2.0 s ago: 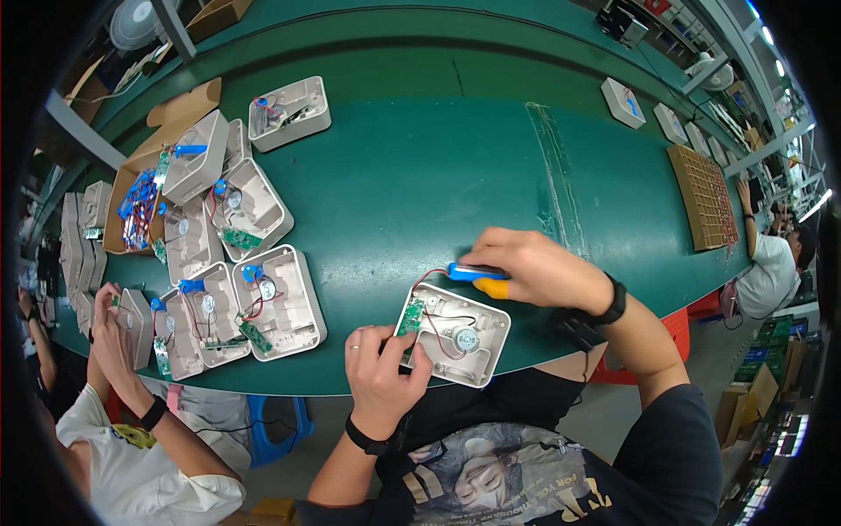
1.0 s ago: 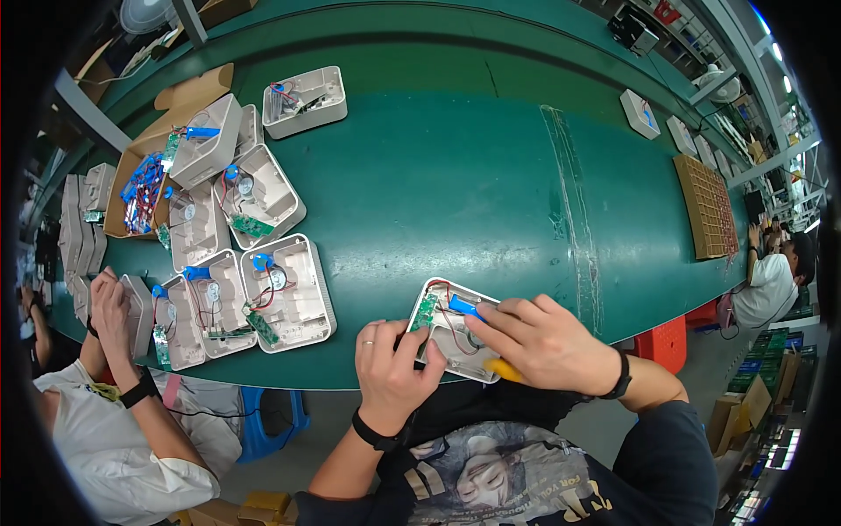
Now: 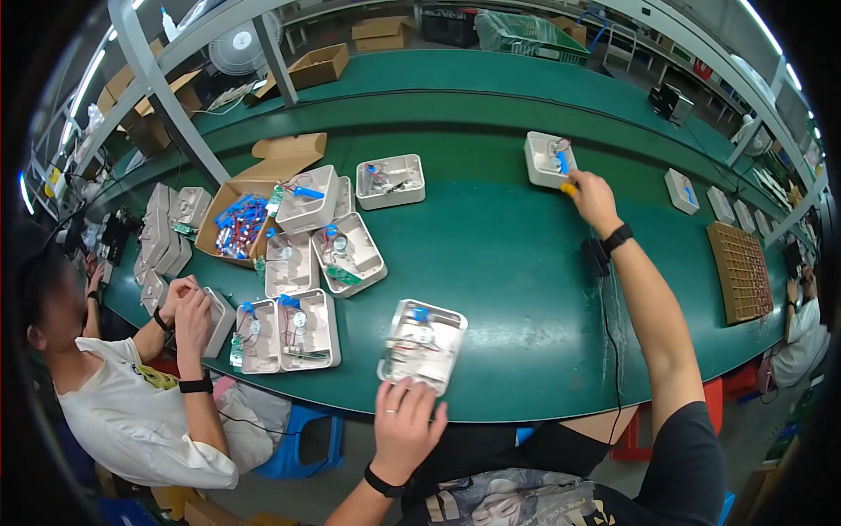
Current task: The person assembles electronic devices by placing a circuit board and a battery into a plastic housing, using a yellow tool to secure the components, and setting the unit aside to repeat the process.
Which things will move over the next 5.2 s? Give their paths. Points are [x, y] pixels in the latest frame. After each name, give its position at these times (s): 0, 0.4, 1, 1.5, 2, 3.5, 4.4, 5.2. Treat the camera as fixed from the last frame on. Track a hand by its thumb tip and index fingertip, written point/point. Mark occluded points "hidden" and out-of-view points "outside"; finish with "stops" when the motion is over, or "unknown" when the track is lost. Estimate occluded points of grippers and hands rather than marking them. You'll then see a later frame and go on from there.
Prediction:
white plastic housing: [549, 159] [637, 177] stops
white plastic housing: [423, 346] [451, 361] [467, 365] [461, 377] [470, 392] [474, 385] [483, 366] [473, 362]
blue cylindrical battery: [562, 162] [645, 180] stops
blue cylindrical battery: [419, 314] [475, 343] [512, 313] [508, 308] [508, 308] [508, 308] [501, 317] [472, 343]
green circuit board: [410, 346] [416, 351] [451, 350] [455, 346] [458, 360] [460, 356] [452, 355] [452, 357]
left hand: [435, 403]/[426, 390] [416, 371]/[405, 359] [452, 349]/[446, 350] [444, 380]/[420, 348] [454, 373]/[443, 336] [453, 367]/[452, 356] [455, 365]/[451, 360] [454, 368]/[448, 365]
right hand: [576, 189]/[568, 180] [533, 227]/[532, 209] [514, 323]/[503, 301] [488, 351]/[476, 341] [485, 357]/[474, 347] [483, 358]/[473, 350] [507, 322]/[497, 310] [490, 360]/[473, 343]

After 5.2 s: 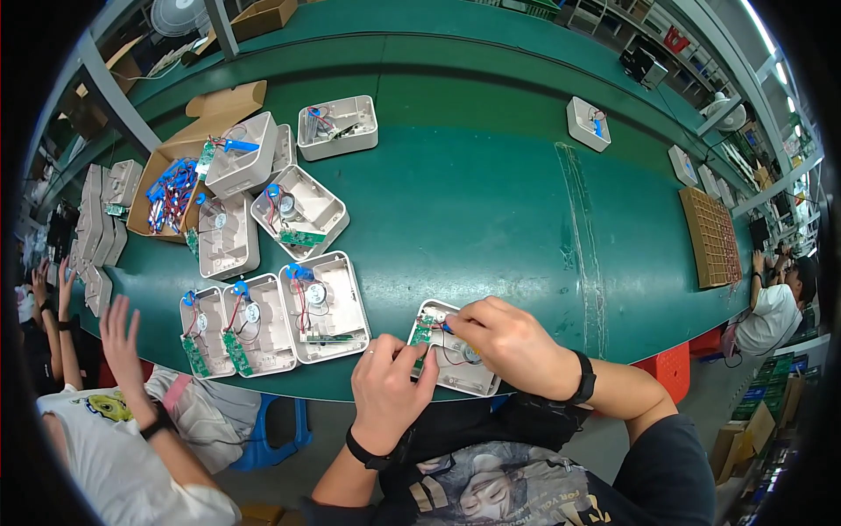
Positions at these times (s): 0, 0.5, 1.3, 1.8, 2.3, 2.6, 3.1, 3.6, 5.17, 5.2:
white plastic housing: [455, 348] [441, 350] [506, 259] [513, 100] [577, 106] stops
white plastic housing: [325, 306] [325, 306] [365, 316] [419, 348] [434, 338] [455, 343] [457, 343] [461, 354] [472, 343] [472, 343]
blue cylindrical battery: [453, 326] [457, 331] [526, 253] [527, 101] [598, 110] stops
blue cylindrical battery: [301, 272] [301, 272] [346, 271] [462, 347] [487, 337] [512, 277] hidden hidden [487, 272] [486, 272]
green circuit board: [422, 334] [416, 338] [475, 223] hidden hidden hidden hidden hidden hidden hidden
green circuit board: [327, 338] [327, 338] [353, 347] [384, 344] [414, 308] [433, 317] [455, 322] [458, 305] [436, 319] [436, 319]
left hand: [430, 354]/[422, 351] [423, 357]/[415, 352] [387, 384]/[373, 369] [390, 367]/[375, 355] [423, 324]/[411, 313] [438, 329]/[432, 322] [444, 334]/[440, 320] [431, 350]/[422, 309] [441, 342]/[437, 335] [441, 341]/[436, 336]
right hand: [474, 342]/[453, 323] [492, 345]/[473, 324] [545, 291]/[534, 281] [531, 129]/[530, 118] [492, 355]/[482, 332] [515, 310]/[500, 282] [491, 338]/[482, 321] [492, 320]/[487, 307] [500, 279]/[491, 264] [500, 285]/[491, 269]

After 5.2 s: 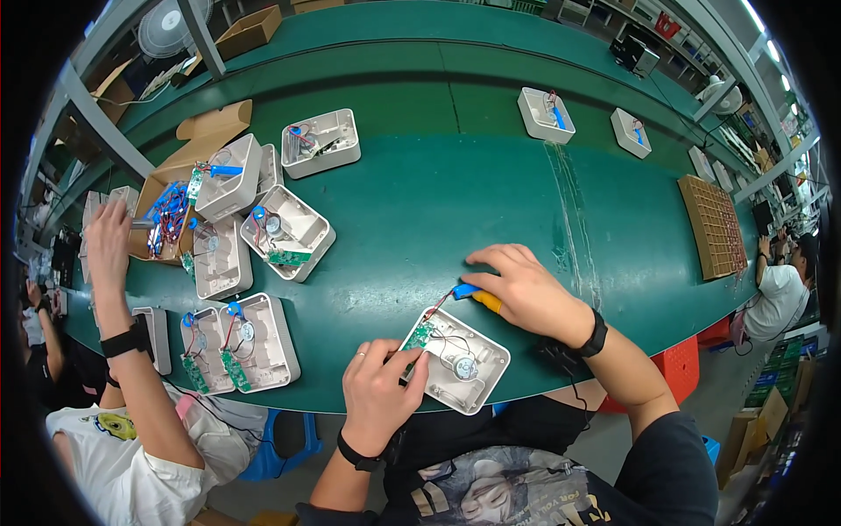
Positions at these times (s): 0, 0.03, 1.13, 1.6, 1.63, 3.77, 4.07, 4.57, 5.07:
white plastic housing: [456, 360] [456, 360] [447, 364] [460, 366] [456, 368] [447, 376] [448, 386] [480, 356] [514, 102]
white plastic housing: [260, 342] [260, 342] [260, 342] [260, 342] [260, 342] [260, 342] [260, 342] [317, 327] [397, 341]
blue cylindrical battery: [467, 289] [465, 289] [472, 290] [478, 303] [477, 309] [458, 349] [463, 359] [497, 335] [529, 105]
blue cylindrical battery: [234, 309] [234, 309] [234, 309] [234, 309] [234, 309] [234, 309] [234, 309] [298, 292] [389, 307]
green circuit board: [419, 338] [419, 338] [417, 341] [421, 342] [419, 344] [416, 345] [416, 352] [438, 327] hidden
green circuit board: [235, 371] [235, 371] [235, 371] [235, 371] [235, 371] [235, 371] [235, 371] [286, 348] [366, 361]
left hand: [423, 361]/[418, 355] [422, 360]/[418, 355] [419, 361]/[415, 359] [423, 362]/[417, 360] [423, 362]/[416, 360] [419, 364]/[414, 363] [419, 375]/[413, 369] [352, 379]/[336, 364] [406, 412]/[420, 394]
right hand: [481, 296]/[471, 281] [481, 302]/[471, 286] [467, 361]/[451, 340] [479, 314]/[460, 297] [477, 319]/[458, 300] [489, 390]/[469, 347] [495, 404]/[476, 363] [530, 361]/[523, 352] [537, 138]/[530, 124]

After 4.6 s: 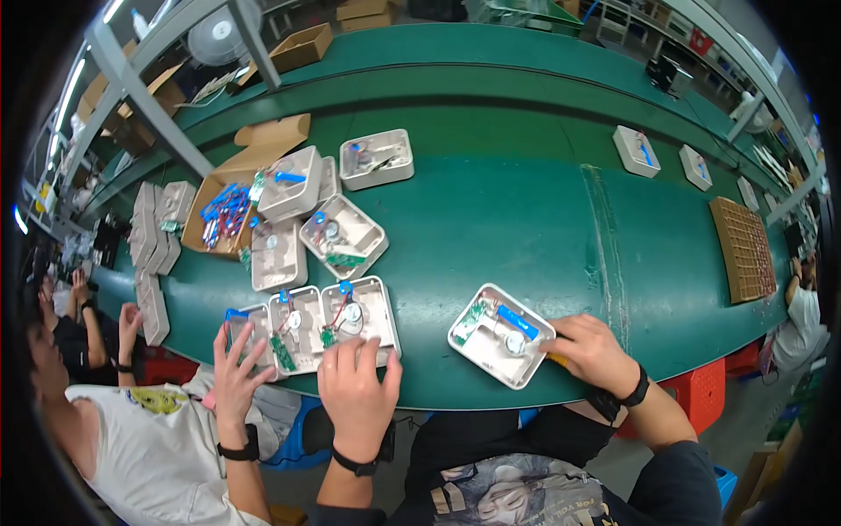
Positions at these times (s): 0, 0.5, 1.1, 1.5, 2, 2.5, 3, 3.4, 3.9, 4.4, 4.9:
white plastic housing: [501, 335] [538, 128] [538, 142] stops
white plastic housing: [360, 321] [432, 336] [446, 344] [448, 354] [447, 361] [456, 373] [457, 369] [460, 369] [458, 369] [453, 354] [454, 354]
blue cylindrical battery: [516, 322] [551, 130] [551, 143] stops
blue cylindrical battery: [346, 288] [426, 304] [475, 322] [486, 284] [480, 285] stops
green circuit board: [328, 339] [401, 355] [409, 335] [426, 336] [438, 327] [444, 346] [446, 343] [446, 340] [446, 339] [436, 341] [437, 340]
left hand: [391, 359]/[379, 343] [435, 393]/[449, 376] [405, 344]/[397, 335] [416, 342]/[411, 338] [425, 363]/[395, 330] [437, 361]/[421, 324] [439, 354]/[426, 336] [440, 352]/[432, 341] [437, 352]/[432, 344] [431, 354]/[427, 350] unknown
right hand: [547, 355]/[541, 346] [561, 158]/[555, 146] [480, 324]/[458, 305] [486, 304]/[470, 282] [466, 332]/[456, 322] [468, 341]/[461, 329] [471, 340]/[462, 330] [471, 340]/[460, 330] [472, 339]/[461, 332] [482, 357]/[468, 338] [480, 369]/[462, 346]

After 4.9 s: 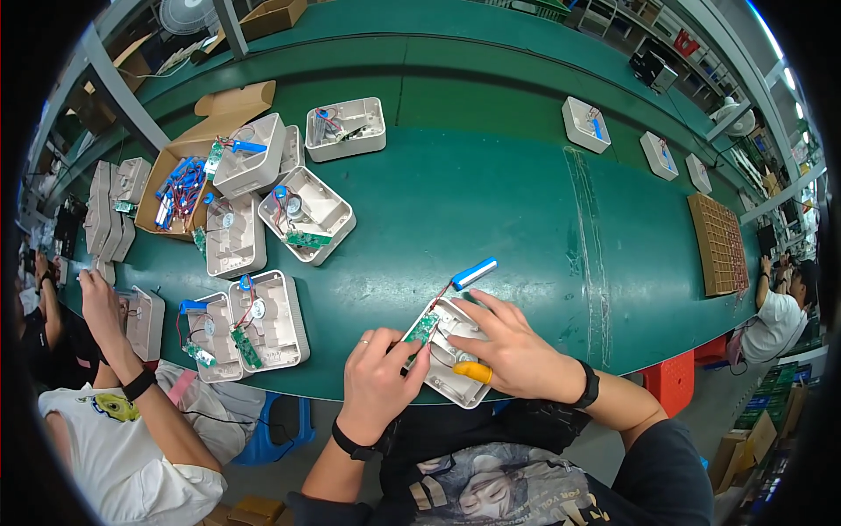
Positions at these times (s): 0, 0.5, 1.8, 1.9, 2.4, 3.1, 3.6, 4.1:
white plastic housing: [451, 352] [451, 354] [440, 362] [442, 358] [460, 364] [544, 108] [550, 115] [550, 115]
white plastic housing: [268, 322] [268, 322] [268, 322] [268, 322] [268, 322] [315, 332] [397, 331] [414, 335]
blue cylindrical battery: [473, 274] [473, 274] [453, 339] [457, 336] [477, 349] [562, 111] [564, 119] [564, 119]
blue cylindrical battery: [246, 283] [246, 283] [246, 283] [246, 283] [246, 283] [282, 296] [432, 311] [463, 271]
green circuit board: [246, 348] [246, 348] [246, 348] [246, 348] [246, 348] [287, 357] [357, 328] [382, 322]
right hand: [474, 366]/[455, 340] [477, 355]/[463, 334] [473, 357]/[456, 330] [480, 366]/[462, 338] [512, 384]/[498, 369] [568, 145]/[563, 133] [515, 212]/[509, 176] [458, 305]/[445, 271]

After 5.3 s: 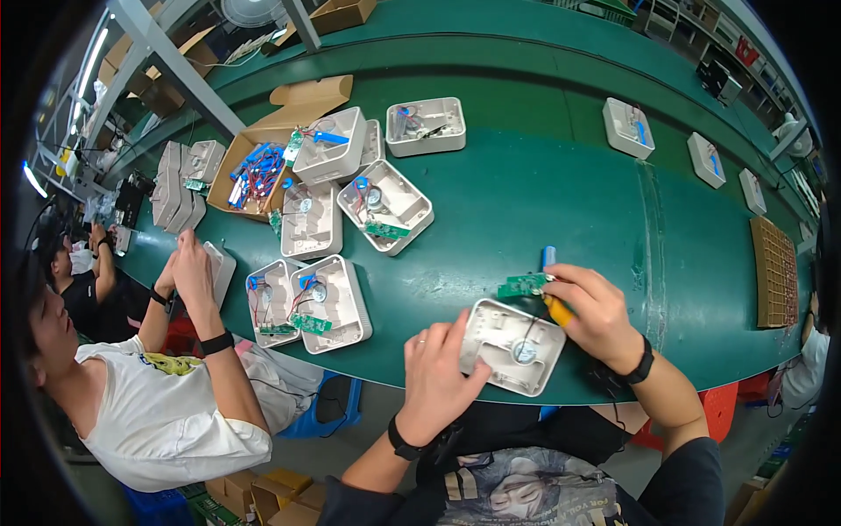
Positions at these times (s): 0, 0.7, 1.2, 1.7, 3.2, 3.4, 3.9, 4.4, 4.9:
white plastic housing: [511, 347] [502, 358] [518, 344] [517, 349] [533, 347] [532, 368] [530, 349] [527, 408] [486, 412]
blue cylindrical battery: [548, 260] [548, 260] [548, 260] [548, 260] [548, 260] [548, 260] [548, 260] [547, 307] [557, 300]
green circuit board: [523, 285] [477, 327] [498, 313] [493, 318] [504, 324] [504, 343] [503, 325] [498, 385] [458, 389]
left hand: [480, 362]/[463, 313] [483, 348]/[476, 319] [492, 341]/[489, 329] [489, 341]/[487, 333] [497, 346]/[493, 345] [494, 363]/[489, 363] [494, 347]/[490, 345] [491, 393]/[481, 390] [470, 394]/[458, 394]
right hand: [550, 307]/[548, 293] [522, 333]/[515, 321] [532, 329]/[522, 317] [534, 325]/[520, 316] [542, 368]/[537, 331] [536, 393]/[529, 355] [542, 377]/[535, 341] [557, 337]/[531, 321] [547, 336]/[536, 322]

